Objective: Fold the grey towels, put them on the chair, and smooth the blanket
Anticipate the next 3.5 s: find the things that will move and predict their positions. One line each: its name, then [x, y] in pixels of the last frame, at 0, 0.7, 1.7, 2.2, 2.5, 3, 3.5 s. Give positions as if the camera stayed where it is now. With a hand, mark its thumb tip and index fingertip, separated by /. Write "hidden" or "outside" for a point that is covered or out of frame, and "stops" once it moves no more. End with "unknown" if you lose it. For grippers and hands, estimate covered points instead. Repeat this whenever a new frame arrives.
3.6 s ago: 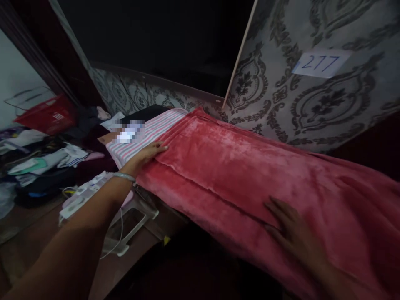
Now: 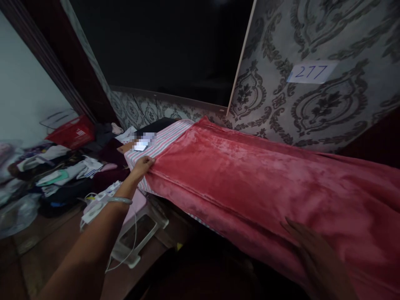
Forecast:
pink-red fleece blanket: [281, 196] [285, 193] [263, 175] [246, 165] [244, 160] [246, 156] [239, 157]
left hand: [158, 159]/[152, 162] [187, 158]/[182, 147] [185, 166]/[180, 155] [185, 167]/[181, 156] [185, 169]/[181, 157] stops
right hand: [296, 245]/[281, 224] [283, 217]/[271, 207] [215, 145]/[212, 141] [190, 133]/[185, 128] [190, 132]/[187, 132] [193, 140]/[192, 134] [191, 142]/[190, 137]

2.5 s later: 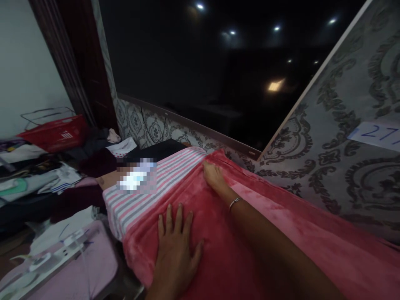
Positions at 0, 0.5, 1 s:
pink-red fleece blanket: [306, 258] [304, 246] [285, 237]
right hand: [205, 169]/[200, 167] [207, 180]/[206, 171] [204, 182]/[202, 173]

